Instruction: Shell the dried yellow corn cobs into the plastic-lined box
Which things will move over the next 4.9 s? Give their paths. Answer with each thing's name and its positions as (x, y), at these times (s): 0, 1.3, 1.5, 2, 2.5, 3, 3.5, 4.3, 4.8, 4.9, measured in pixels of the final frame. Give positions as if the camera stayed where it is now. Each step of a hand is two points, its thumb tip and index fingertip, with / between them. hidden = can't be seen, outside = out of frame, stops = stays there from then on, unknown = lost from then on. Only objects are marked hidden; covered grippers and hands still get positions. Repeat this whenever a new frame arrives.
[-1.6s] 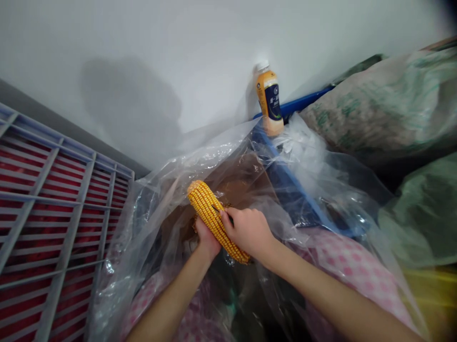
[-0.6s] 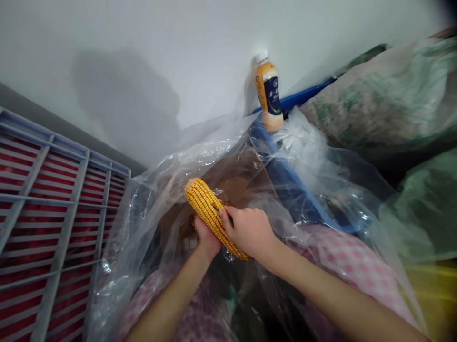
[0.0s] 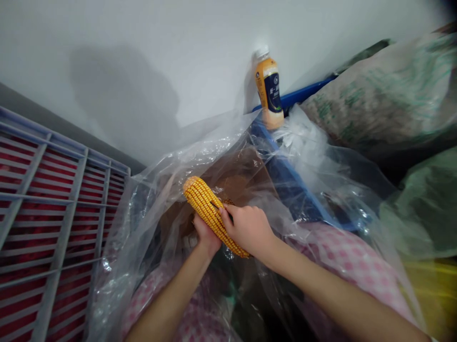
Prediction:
dried yellow corn cob: (214, 216) (213, 218) (212, 218) (211, 221) (215, 222) (219, 223) (218, 215) (219, 221) (227, 227) (229, 228)
thin metal pick tool: (219, 208) (215, 204) (215, 204) (215, 208) (229, 201) (237, 197) (233, 196) (225, 194) (228, 188) (229, 186)
right hand: (224, 211)/(225, 216) (217, 206)/(224, 217) (217, 206)/(224, 216) (218, 209)/(222, 217) (229, 196)/(241, 204) (235, 194)/(251, 204) (236, 181)/(255, 192) (229, 186)/(241, 199) (231, 180)/(245, 194) (231, 177)/(245, 194)

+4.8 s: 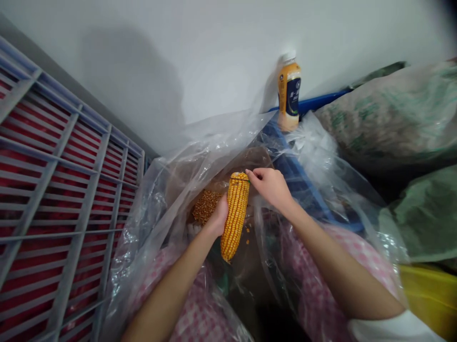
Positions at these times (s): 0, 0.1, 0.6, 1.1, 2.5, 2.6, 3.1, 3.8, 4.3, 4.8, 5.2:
dried yellow corn cob: (236, 216) (237, 217) (234, 210) (235, 206) (230, 203) (229, 203) (229, 201) (229, 201) (229, 205) (233, 217) (234, 214)
thin metal pick tool: (243, 179) (245, 176) (242, 178) (239, 178) (243, 182) (244, 182) (244, 183) (246, 187) (238, 186) (236, 183) (240, 189)
left hand: (231, 192)/(243, 201) (232, 192)/(245, 202) (226, 188)/(239, 193) (220, 185)/(244, 190) (216, 177)/(237, 192) (217, 177)/(237, 192) (219, 177)/(235, 188) (231, 183)/(231, 184) (225, 183)/(229, 187) (220, 189)/(234, 193) (224, 186)/(237, 194)
right hand: (247, 171)/(259, 186) (248, 168)/(259, 186) (248, 178)/(255, 187) (243, 177)/(253, 189) (248, 182)/(257, 191) (248, 182)/(257, 191) (248, 182)/(258, 193) (249, 186)/(257, 197) (242, 184)/(245, 196) (240, 184)/(242, 190) (244, 187)/(246, 194)

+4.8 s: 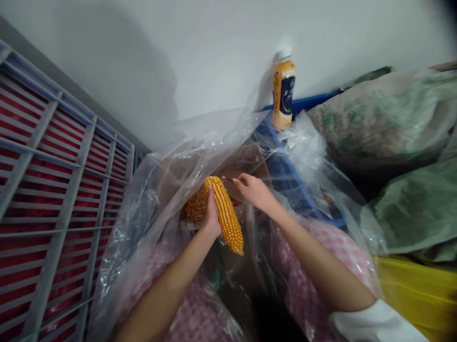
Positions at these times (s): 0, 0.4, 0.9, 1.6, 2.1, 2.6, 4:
thin metal pick tool: (229, 180) (232, 185) (223, 183) (226, 183) (225, 185) (228, 183) (240, 189)
right hand: (233, 181)/(234, 187) (236, 184)/(238, 191) (225, 187)/(226, 190) (231, 185)/(232, 190) (230, 185)/(231, 188) (233, 183)/(235, 188) (243, 187)/(251, 192)

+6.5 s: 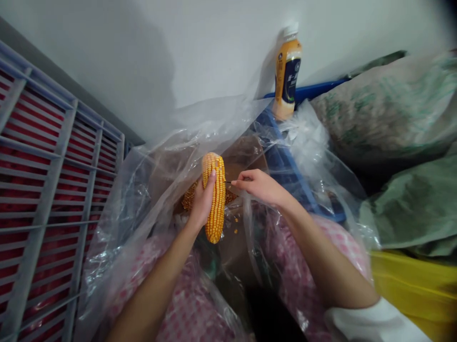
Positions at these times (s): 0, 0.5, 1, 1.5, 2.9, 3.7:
right hand: (232, 183)/(240, 190) (235, 183)/(245, 190) (235, 182)/(239, 189) (234, 181)/(242, 189) (228, 184)/(231, 191) (228, 183)/(229, 189)

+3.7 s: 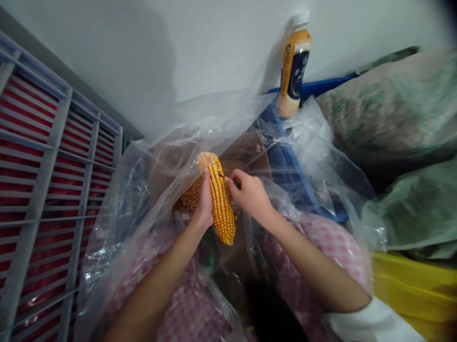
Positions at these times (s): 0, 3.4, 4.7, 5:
thin metal pick tool: (224, 177) (223, 181) stops
right hand: (229, 180)/(230, 186) (228, 182)/(237, 189) (226, 188)/(228, 195) (225, 185)/(228, 192)

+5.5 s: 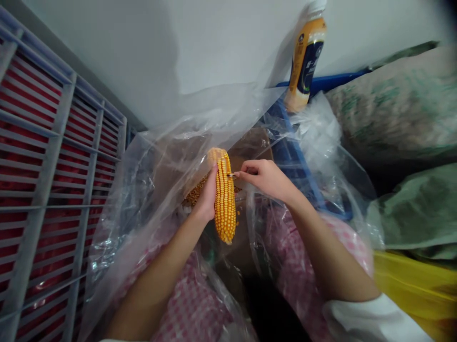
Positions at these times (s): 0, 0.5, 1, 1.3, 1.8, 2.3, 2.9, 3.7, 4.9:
thin metal pick tool: (234, 174) (234, 174) (234, 174) (226, 178) (228, 176) (230, 173) (227, 175) (227, 175) (239, 184)
left hand: (215, 164)/(230, 172) (217, 163)/(231, 170) (216, 163)/(232, 170) (210, 167)/(226, 170) (209, 166)/(225, 169) (209, 164)/(226, 168) (208, 166)/(225, 168) (208, 169)/(223, 167) (209, 164)/(224, 165)
right hand: (237, 174)/(242, 181) (240, 175)/(235, 180) (239, 174)/(242, 182) (233, 177)/(233, 182) (232, 178)/(234, 184) (235, 175)/(237, 181) (231, 178)/(233, 183) (228, 178)/(229, 174) (244, 183)/(249, 191)

